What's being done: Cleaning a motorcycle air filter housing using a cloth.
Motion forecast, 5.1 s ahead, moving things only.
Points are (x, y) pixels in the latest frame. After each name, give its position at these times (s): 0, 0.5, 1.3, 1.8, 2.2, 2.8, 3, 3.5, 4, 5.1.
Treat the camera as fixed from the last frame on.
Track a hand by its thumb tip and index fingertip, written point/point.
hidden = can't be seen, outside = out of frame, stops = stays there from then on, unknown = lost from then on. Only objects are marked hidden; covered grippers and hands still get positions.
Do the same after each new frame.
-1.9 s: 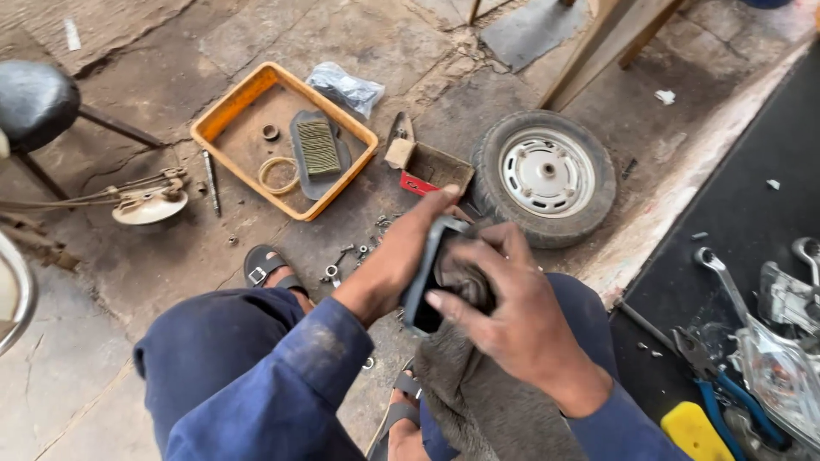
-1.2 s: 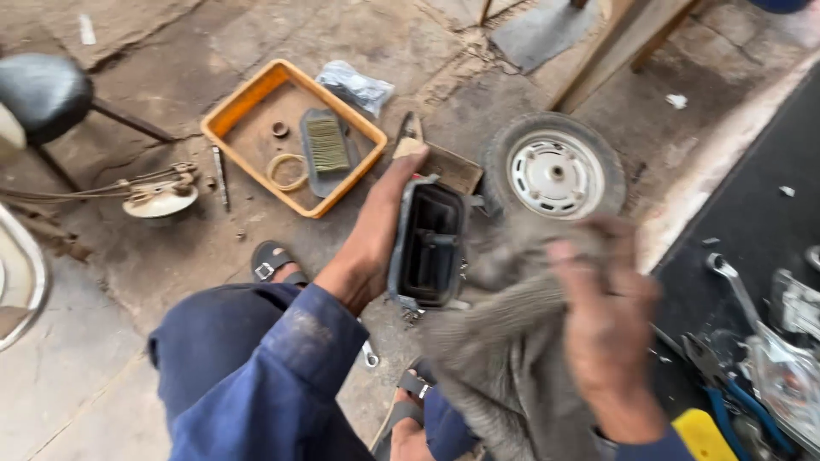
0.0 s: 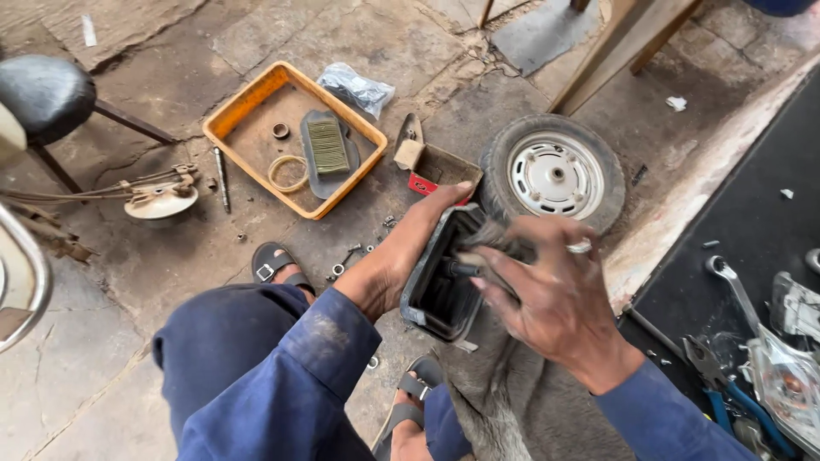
black plastic air filter housing: (448, 271) (439, 283) (432, 255) (431, 253) (442, 257) (470, 250) (472, 253) (460, 244) (455, 241) (470, 242)
grey cleaning cloth: (502, 378) (498, 366) (529, 329) (491, 384) (495, 394) (532, 385) (538, 392) (512, 364) (498, 384) (503, 400)
left hand: (462, 186)/(487, 215) (459, 198)/(488, 223) (424, 164)/(444, 195) (419, 168)/(445, 207) (435, 173)/(456, 214) (466, 182)/(492, 230) (476, 185)/(493, 235) (456, 172)/(487, 215) (445, 174)/(472, 219) (467, 183)/(489, 210)
right hand: (476, 285)/(480, 249) (469, 318)/(456, 261) (563, 245)/(573, 219) (439, 300)/(446, 280) (434, 286)/(444, 271) (471, 263)/(467, 258) (466, 266)/(468, 271) (491, 240)/(491, 226) (461, 271)/(460, 254) (465, 286)/(459, 276)

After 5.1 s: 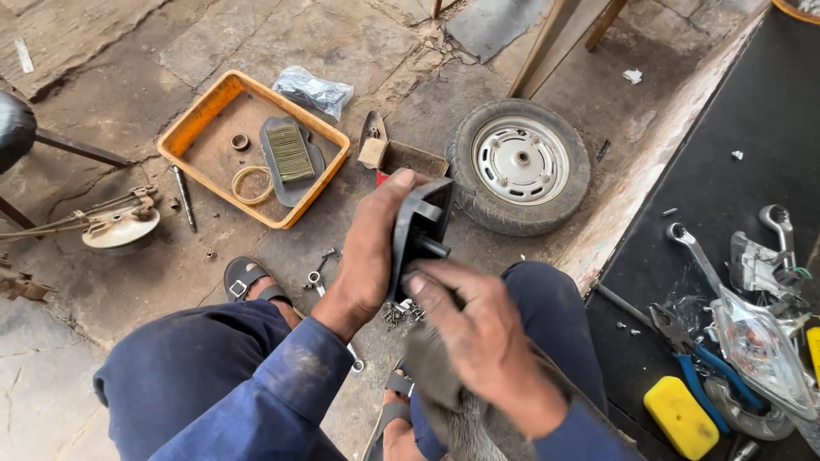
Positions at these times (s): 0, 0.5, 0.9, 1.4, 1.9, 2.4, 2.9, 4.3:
black plastic air filter housing: (420, 236) (424, 232) (406, 221) (408, 226) (411, 227) (405, 227) (408, 226) (405, 247)
grey cleaning cloth: (468, 391) (498, 411) (501, 386) (473, 376) (477, 375) (479, 376) (479, 366) (455, 343)
left hand: (407, 176)/(438, 201) (396, 169)/(431, 190) (368, 163)/(410, 176) (368, 161)/(419, 179) (373, 168)/(417, 179) (366, 167)/(423, 186) (374, 171)/(410, 185) (366, 192)/(404, 208)
right hand: (419, 281)/(416, 271) (419, 295)/(413, 263) (447, 278)/(439, 254) (437, 295)/(424, 263) (432, 296)/(424, 275) (433, 289)/(416, 274) (444, 277)/(423, 273) (429, 216)/(434, 192)

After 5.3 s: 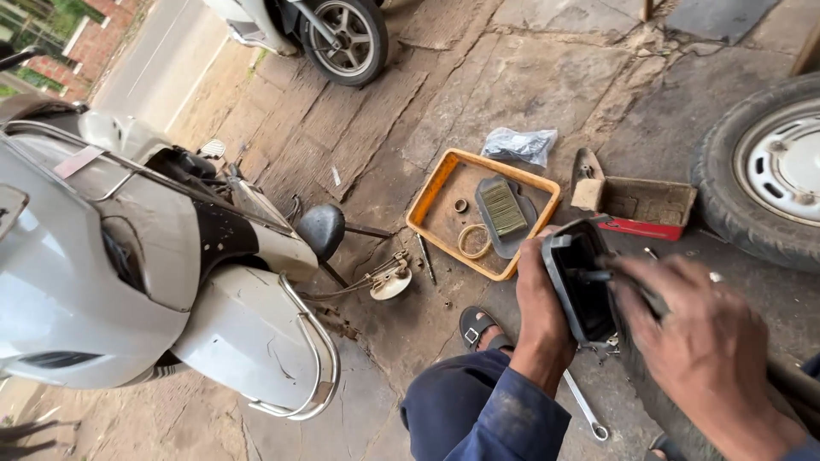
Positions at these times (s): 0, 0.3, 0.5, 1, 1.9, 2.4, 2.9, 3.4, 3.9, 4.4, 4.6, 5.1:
black plastic air filter housing: (582, 282) (642, 307) (585, 289) (607, 288) (627, 313) (594, 283) (594, 277) (604, 293) (619, 305) (630, 329) (638, 333) (639, 337)
grey cleaning cloth: (666, 391) (719, 398) (702, 423) (715, 399) (742, 428) (749, 442) (734, 449) outside (722, 439) outside outside outside
left hand: (536, 239)/(573, 238) (567, 256)/(601, 248) (537, 242)/(578, 241) (559, 240)/(603, 241) (599, 252)/(634, 257) (548, 243)/(581, 237) (534, 227)/(581, 219) (563, 241)/(594, 247) (579, 248)/(604, 257) (627, 270)/(641, 280) (633, 269)/(655, 286) (626, 264)/(656, 274)
right hand: (625, 289)/(631, 269) (656, 271)/(667, 258) (626, 298)/(635, 287) (641, 263)/(639, 246) (632, 275)/(606, 267) (634, 291)/(640, 273) (707, 329)/(710, 300) (634, 373)/(614, 350) (666, 321)/(669, 301) (653, 353)/(646, 327) (668, 363)/(663, 349) (685, 335)/(673, 310)

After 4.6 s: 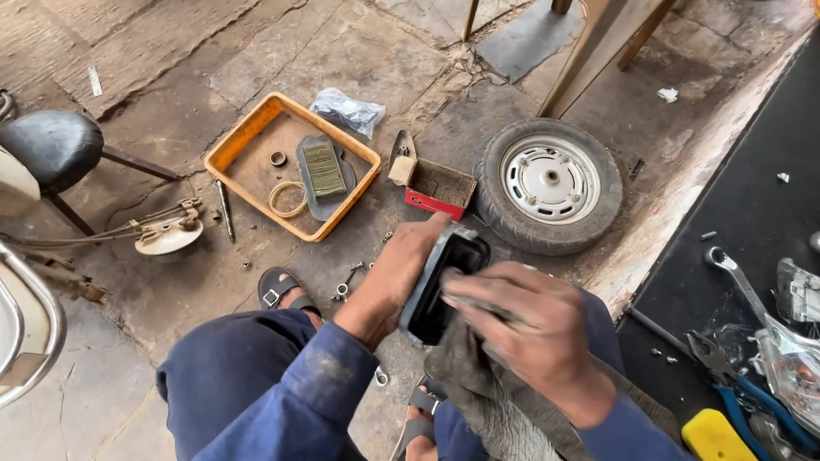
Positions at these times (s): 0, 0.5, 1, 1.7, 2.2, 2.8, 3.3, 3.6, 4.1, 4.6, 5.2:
black plastic air filter housing: (439, 283) (441, 285) (452, 290) (462, 298) (463, 290) (464, 280) (462, 277) (467, 281) (479, 282) (484, 288) (475, 262)
grey cleaning cloth: (493, 391) (505, 395) (503, 395) (529, 408) (522, 400) (531, 403) (512, 380) (515, 388) (523, 408) (518, 410) (599, 407)
left hand: (445, 225)/(458, 243) (442, 218)/(461, 231) (446, 229)/(469, 241) (459, 241)/(454, 249) (456, 235)/(462, 245) (442, 213)/(469, 223) (444, 204)/(469, 211) (454, 210)/(473, 225) (452, 212)/(480, 225) (469, 231)/(468, 222) (452, 206)/(447, 203)
right hand: (462, 303)/(461, 290) (480, 276)/(472, 258) (484, 286)/(464, 256) (489, 313)/(471, 297) (509, 300)/(492, 286) (474, 252)/(484, 238) (473, 259)/(492, 232) (473, 254)/(490, 228) (481, 265)/(486, 250) (493, 248)/(506, 232) (481, 332)/(486, 324)

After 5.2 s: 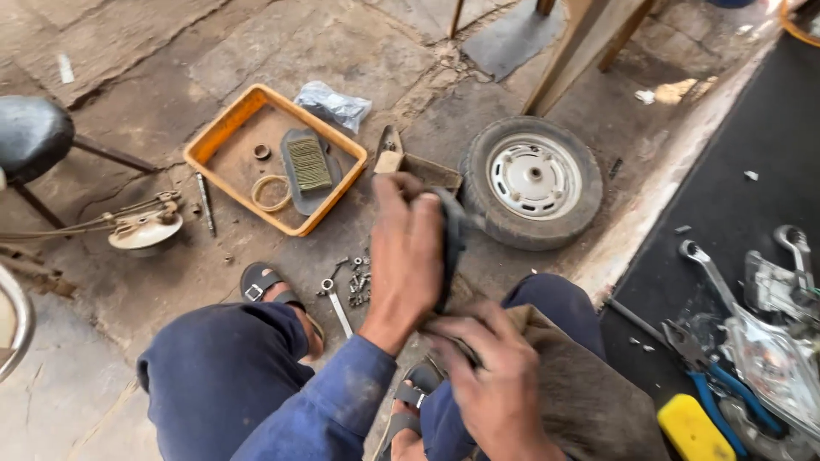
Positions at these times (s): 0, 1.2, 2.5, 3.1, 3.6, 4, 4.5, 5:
black plastic air filter housing: (446, 250) (496, 264) (493, 268) (491, 258) (474, 247) (466, 241) (462, 244) (451, 233)
grey cleaning cloth: (564, 384) (511, 383) (549, 366) (536, 379) (517, 378) (520, 379) (506, 379) (507, 370)
left hand: (423, 195)/(418, 192) (486, 266)/(479, 223) (494, 296)/(482, 200) (482, 278)/(482, 198) (480, 269)/(463, 187) (488, 266)/(447, 187) (459, 215)/(447, 193) (473, 209)/(428, 199)
right hand: (453, 318)/(457, 310) (499, 217)/(504, 208) (502, 252)/(507, 221) (499, 255)/(497, 236) (500, 256)/(503, 240) (489, 243)/(485, 223) (494, 249)/(496, 235) (496, 258)/(501, 246)

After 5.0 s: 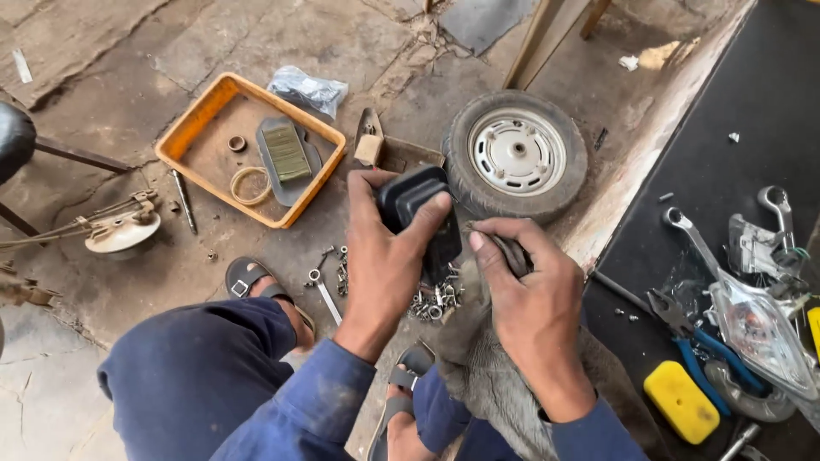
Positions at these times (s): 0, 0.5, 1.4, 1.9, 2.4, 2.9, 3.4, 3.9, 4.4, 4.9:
black plastic air filter housing: (423, 222) (422, 219) (425, 243) (439, 255) (441, 242) (431, 254) (428, 248) (423, 248) (414, 240) (409, 235)
grey cleaning cloth: (487, 359) (483, 367) (511, 378) (537, 386) (502, 377) (518, 389) (531, 386) (540, 384) (510, 386) (543, 378)
left hand: (443, 196)/(398, 187) (437, 194)/(402, 193) (418, 203)/(400, 206) (427, 214)/(410, 211) (439, 226)/(421, 217) (409, 205)/(412, 215) (404, 198)/(401, 206) (398, 200)/(395, 209) (367, 197)/(377, 209) (354, 190)/(369, 209)
right hand: (472, 245)/(477, 232) (457, 245)/(460, 222) (452, 265)/(440, 246) (465, 286)/(457, 247) (465, 267)/(456, 257) (441, 270)/(450, 254) (447, 288)/(449, 266) (447, 292)/(445, 272) (461, 288)/(460, 269) (449, 284)/(448, 272)

